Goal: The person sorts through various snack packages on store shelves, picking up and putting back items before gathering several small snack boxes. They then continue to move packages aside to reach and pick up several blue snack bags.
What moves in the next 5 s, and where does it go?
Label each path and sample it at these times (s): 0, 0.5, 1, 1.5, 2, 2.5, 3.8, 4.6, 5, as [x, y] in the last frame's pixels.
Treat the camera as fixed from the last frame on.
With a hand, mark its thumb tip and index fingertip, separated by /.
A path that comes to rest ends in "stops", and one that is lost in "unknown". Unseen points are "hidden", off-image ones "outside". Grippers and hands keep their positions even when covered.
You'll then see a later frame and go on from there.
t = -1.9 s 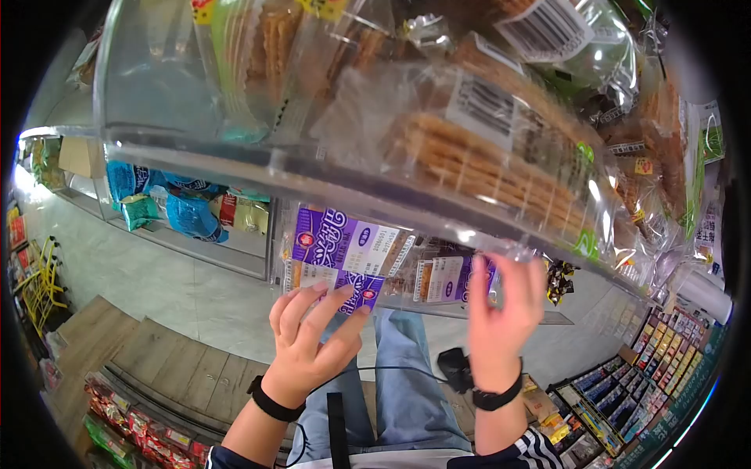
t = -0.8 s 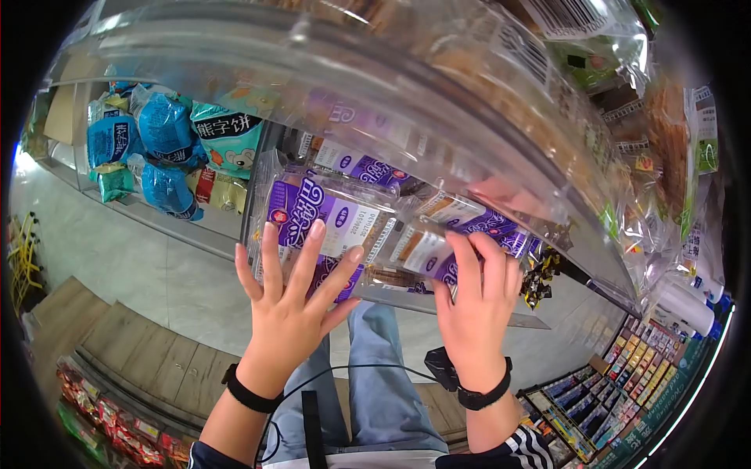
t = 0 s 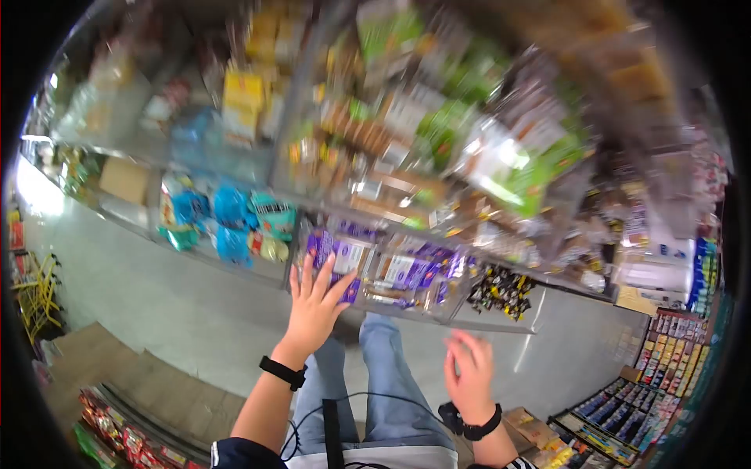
purple and white cracker pack: hidden hidden hidden hidden hidden hidden [394, 341] [411, 326] [460, 315]
right hand: [449, 357]/[446, 342] [623, 433]/[635, 424] unknown

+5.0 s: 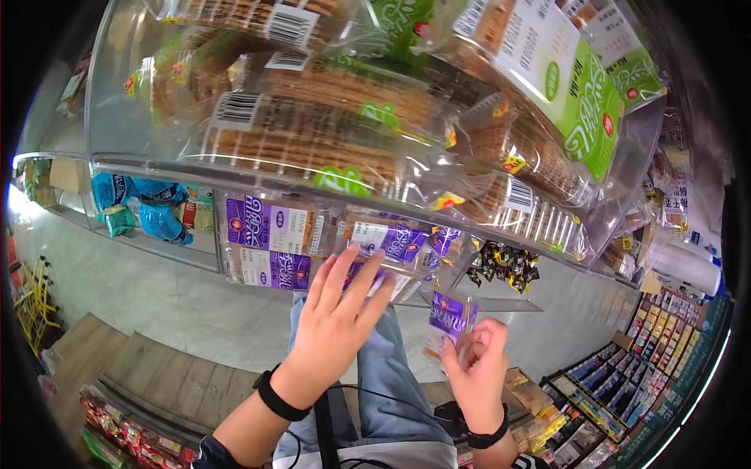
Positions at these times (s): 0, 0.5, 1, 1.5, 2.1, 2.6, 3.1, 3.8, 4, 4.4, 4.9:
purple and white cracker pack: [451, 325] [462, 263] outside hidden hidden hidden hidden hidden hidden hidden hidden
left hand: [366, 307]/[387, 278] [373, 292]/[383, 273] outside unknown
right hand: [447, 343]/[472, 332] [448, 270]/[464, 273] [649, 449]/[661, 433] unknown

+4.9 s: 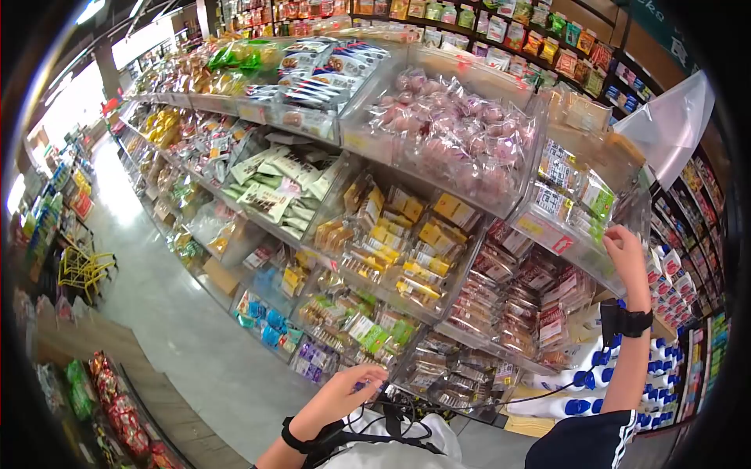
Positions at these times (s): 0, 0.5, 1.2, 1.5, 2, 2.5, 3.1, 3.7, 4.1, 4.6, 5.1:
green and white cracker pack: [367, 334] [367, 334] [367, 334] [359, 338] [375, 342] [386, 333] [378, 329] stops
green and white cracker pack: hidden hidden hidden hidden hidden hidden hidden hidden hidden [316, 303] [350, 361]
green and white cracker pack: hidden hidden hidden hidden [321, 299] [318, 303] [325, 301] hidden hidden hidden [335, 312]
left hand: [379, 386]/[384, 374] [363, 415]/[358, 391] [353, 335]/[371, 316] [341, 340]/[358, 320] [334, 351]/[352, 329] [319, 316]/[324, 305] [318, 297]/[325, 283] [337, 301]/[349, 282] [337, 289]/[341, 277] [301, 316]/[316, 286] [315, 367]/[331, 372]
right hand: [606, 240]/[608, 236] [590, 265]/[600, 240] [450, 371]/[450, 363] [401, 362]/[405, 355] [380, 352]/[394, 342] [397, 341]/[407, 332] [339, 333]/[342, 323] [262, 377]/[253, 354] [354, 369]/[360, 360] [353, 360]/[360, 345] [359, 362]/[365, 350]

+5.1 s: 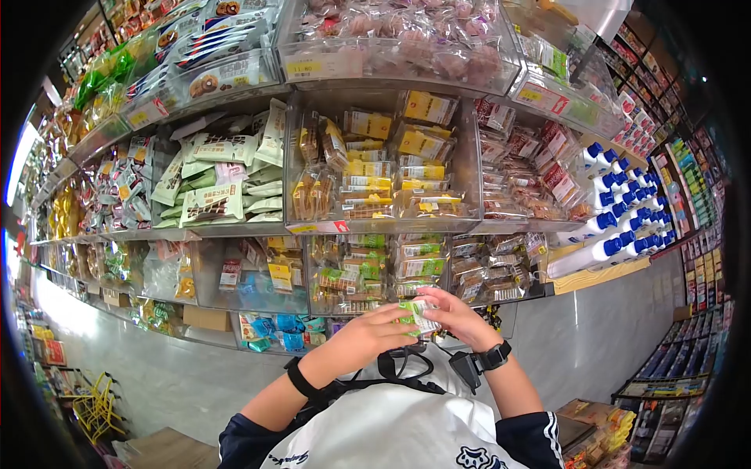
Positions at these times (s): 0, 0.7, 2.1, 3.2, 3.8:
green and white cracker pack: [418, 317] [420, 274] [423, 283] stops
green and white cracker pack: [338, 279] [338, 279] [338, 279] [341, 274] [358, 253]
left hand: [392, 347]/[414, 341] [333, 316]/[338, 300] [338, 245]/[333, 238] [338, 293]/[343, 271] [358, 257]/[354, 236]
right hand: [425, 311]/[416, 295] [432, 281]/[433, 266] [457, 317]/[458, 309] [437, 319]/[437, 314] [441, 327]/[442, 319]

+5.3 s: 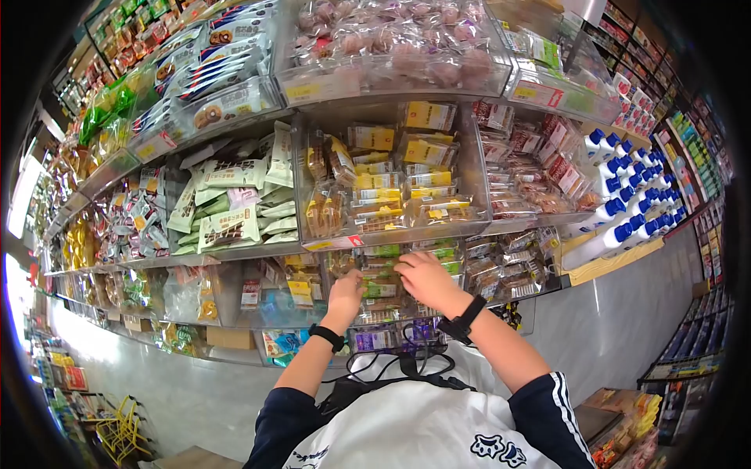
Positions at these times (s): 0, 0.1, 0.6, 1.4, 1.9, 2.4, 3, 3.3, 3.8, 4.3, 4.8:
left hand: [364, 291]/[360, 277] [367, 292]/[361, 277] [367, 296]/[351, 268] [316, 302]/[314, 288] [363, 329]/[356, 326] [379, 321]/[373, 314] [398, 314]/[379, 314] [400, 314]/[390, 312] [342, 208]/[340, 199] [276, 267]/[276, 260] [162, 234]/[164, 224]
right hand: [405, 280]/[399, 271] [413, 282]/[407, 271] [445, 295]/[442, 284] [481, 307]/[479, 298] [481, 310]/[480, 303] [474, 314]/[472, 306] [475, 314]/[474, 306] [470, 311]/[469, 305] [378, 193]/[375, 185] [338, 199]/[332, 181] [341, 179]/[331, 167]

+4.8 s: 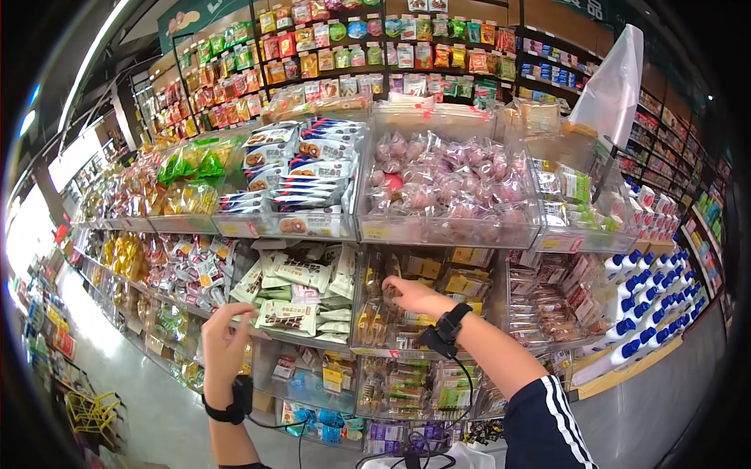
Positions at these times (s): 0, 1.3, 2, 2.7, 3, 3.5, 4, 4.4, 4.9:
yellow-label cracker pack: [472, 257] hidden hidden [466, 256] [464, 260] [427, 274] [416, 265] stops
left hand: [249, 317]/[251, 309] [385, 308]/[388, 282] [386, 311]/[389, 282] unknown
right hand: [392, 301]/[385, 288] [424, 246]/[422, 235] [424, 275]/[422, 264] [481, 265]/[477, 243] [483, 267]/[479, 246] [444, 279]/[441, 264] [429, 275]/[428, 272] [434, 290]/[428, 277] [470, 295]/[472, 287]

